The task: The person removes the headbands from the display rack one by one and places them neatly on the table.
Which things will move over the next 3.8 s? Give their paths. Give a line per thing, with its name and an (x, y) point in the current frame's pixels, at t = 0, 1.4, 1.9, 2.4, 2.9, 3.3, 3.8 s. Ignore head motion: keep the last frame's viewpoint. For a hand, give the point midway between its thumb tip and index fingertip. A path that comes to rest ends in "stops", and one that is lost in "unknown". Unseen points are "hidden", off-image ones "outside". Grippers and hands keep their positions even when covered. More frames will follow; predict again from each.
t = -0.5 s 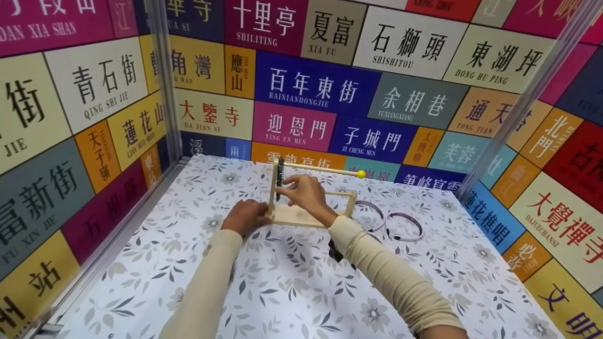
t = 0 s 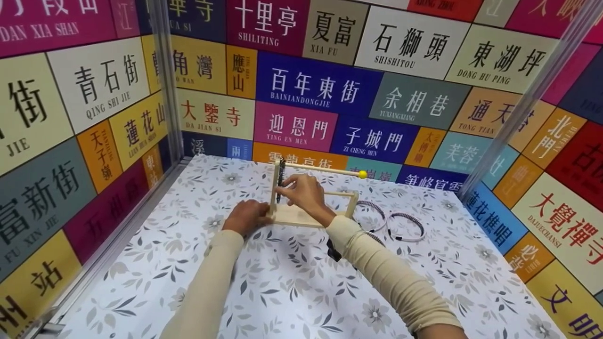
black toothed headband: (281, 178) (313, 171) (324, 169) (342, 168) (359, 169) (370, 171) (387, 180)
right hand: (285, 184) (326, 175) (339, 173) (357, 173) (375, 174) (388, 176) (406, 185)

